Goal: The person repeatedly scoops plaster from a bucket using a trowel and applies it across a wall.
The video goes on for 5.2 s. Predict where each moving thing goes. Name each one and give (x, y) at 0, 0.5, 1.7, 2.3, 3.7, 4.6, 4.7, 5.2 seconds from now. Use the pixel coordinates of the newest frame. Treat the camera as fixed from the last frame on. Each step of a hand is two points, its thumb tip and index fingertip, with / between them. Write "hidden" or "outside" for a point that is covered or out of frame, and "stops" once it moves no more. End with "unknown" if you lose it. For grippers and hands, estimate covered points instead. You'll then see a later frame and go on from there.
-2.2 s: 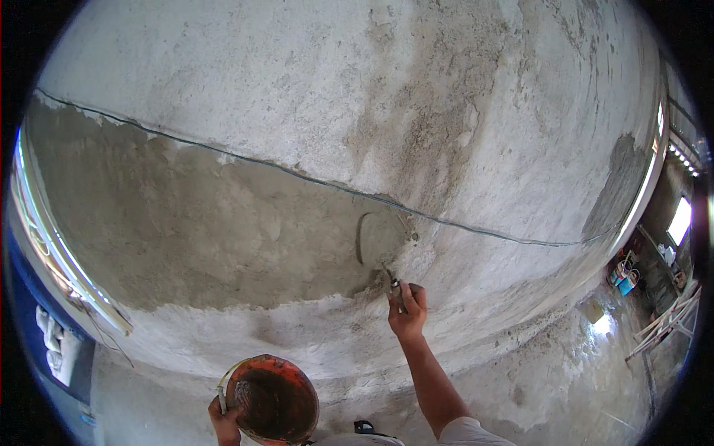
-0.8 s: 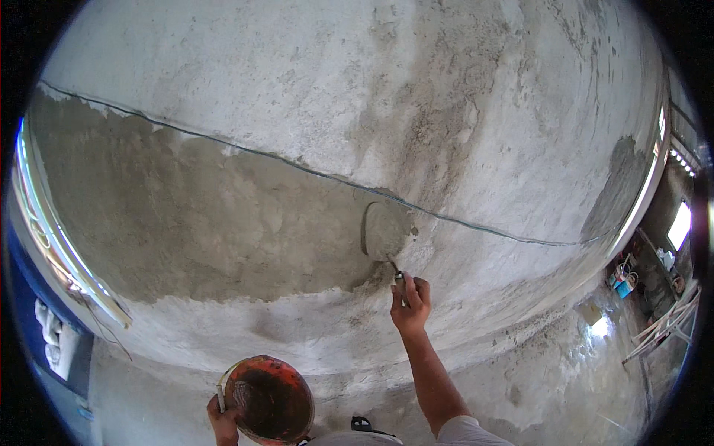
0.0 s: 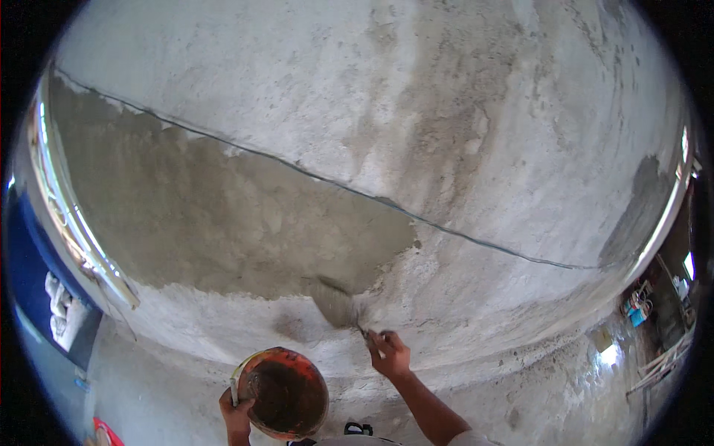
orange plaster bucket: (281, 394) (294, 379) (193, 389) (202, 387) (253, 380) (259, 378) (260, 377) (264, 385)
metal trowel: (344, 313) (337, 391) (239, 389) (220, 390) (399, 308) (415, 299) (418, 282) (406, 282)
left hand: (251, 400)/(245, 386) (271, 381)/(266, 372) (195, 390)/(187, 387) (183, 379)/(182, 374) (216, 379)/(210, 371) (223, 377)/(217, 369) (227, 377)/(222, 370) (230, 384)/(226, 379)
right hand: (375, 345)/(375, 333) (363, 413)/(365, 396) (258, 414)/(254, 400) (240, 413)/(241, 410) (404, 345)/(402, 335) (412, 335)/(423, 324) (416, 322)/(427, 310) (409, 320)/(421, 308)

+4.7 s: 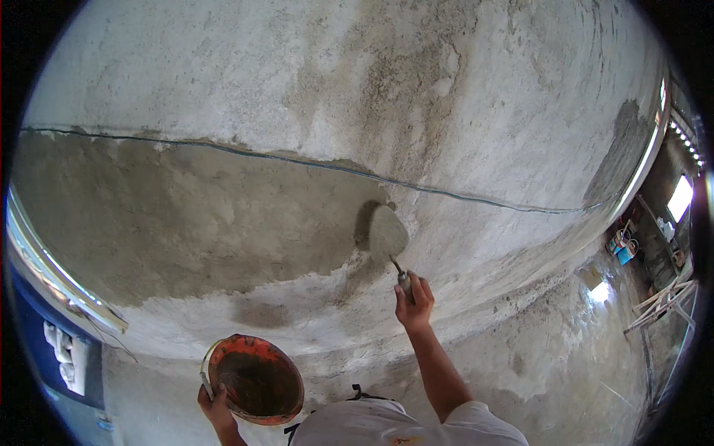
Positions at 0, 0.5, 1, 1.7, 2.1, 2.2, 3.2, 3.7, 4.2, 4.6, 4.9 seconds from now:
orange plaster bucket: (254, 379) (260, 386) (269, 388) (260, 389) (234, 398) (226, 403) (222, 408) (251, 391) (257, 400) (242, 400) (243, 400)
metal trowel: (392, 245) (379, 247) (386, 242) (309, 379) (261, 383) (249, 386) (247, 405) (348, 299) (373, 258) (365, 280) (355, 257)
left hand: (223, 388)/(217, 382) (228, 395)/(223, 390) (238, 398)/(233, 395) (233, 396)/(230, 393) (212, 405)/(207, 413) (206, 410)/(199, 418) (198, 409)/(194, 411) (220, 393)/(218, 394) (220, 395)/(210, 396) (208, 400)/(202, 406) (211, 399)/(201, 401)
right hand: (398, 288)/(407, 274) (390, 288)/(401, 272) (392, 288)/(401, 272) (339, 400)/(337, 383) (308, 405)/(293, 393) (293, 404)/(280, 391) (285, 416)/(278, 418) (372, 348)/(371, 332) (386, 302)/(395, 287) (382, 317)/(389, 303) (379, 295)/(385, 281)

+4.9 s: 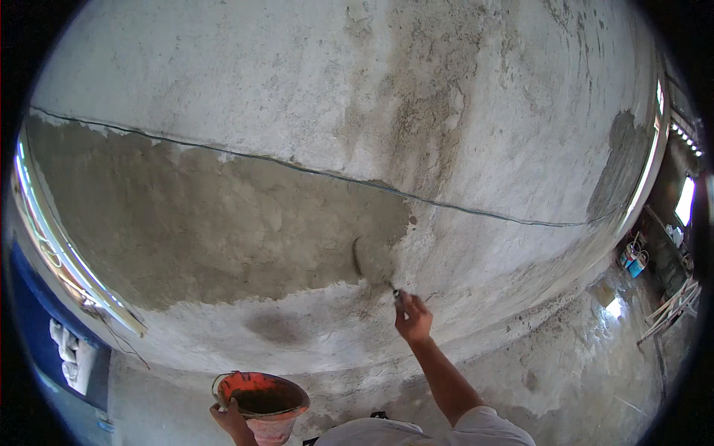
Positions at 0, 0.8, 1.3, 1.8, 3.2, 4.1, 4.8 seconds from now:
orange plaster bucket: (263, 405) (247, 417) (249, 421) (249, 423) (244, 415) (245, 398) (244, 402)
metal trowel: (379, 269) (369, 280) (366, 269) (360, 314) (235, 416) (253, 404) (259, 403)
left hand: (231, 402)/(220, 403) (213, 419)/(202, 418) (217, 423)/(201, 423) (216, 427)/(205, 425) (217, 396)/(212, 394) (206, 387)/(202, 385) (209, 385)/(206, 383)
right hand: (401, 304)/(406, 290) (379, 322)/(385, 307) (371, 312)/(377, 296) (368, 350)/(376, 335) (264, 425)/(280, 428) (286, 413)/(280, 410) (287, 415)/(284, 407)

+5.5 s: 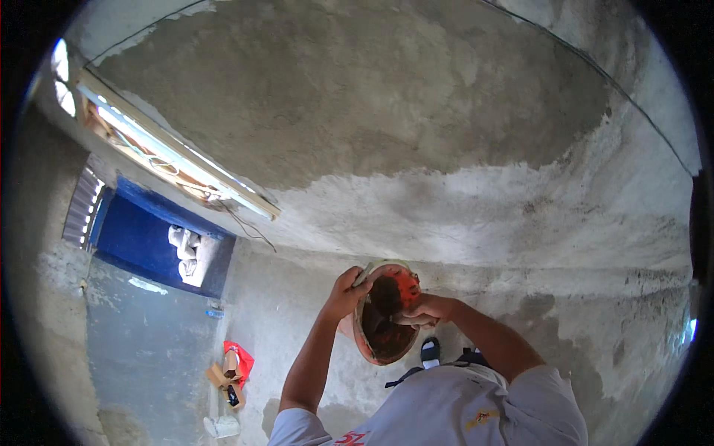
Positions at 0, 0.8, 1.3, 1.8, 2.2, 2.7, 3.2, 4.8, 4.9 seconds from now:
orange plaster bucket: (383, 314) (386, 287) (392, 285) (392, 285) (397, 284) (406, 291) (420, 289) (460, 325) (458, 324)
metal trowel: (390, 321) (537, 204) (554, 162) (558, 163) (547, 175) (558, 201) (530, 202) (482, 335) (481, 334)
left hand: (370, 282)/(366, 281) (345, 292)/(342, 288) (350, 292)/(345, 286) (350, 293)/(345, 289) (353, 292)/(349, 289) (363, 299)/(358, 295) (377, 295)/(374, 294) (447, 301)/(448, 296) (448, 301)/(448, 294)
right hand: (411, 316)/(414, 321) (559, 255)/(545, 250) (558, 217)/(571, 202) (559, 214)/(571, 197) (555, 224)/(566, 205) (561, 245)/(572, 229) (549, 239)/(554, 223) (478, 354)/(478, 367) (479, 353)/(479, 367)

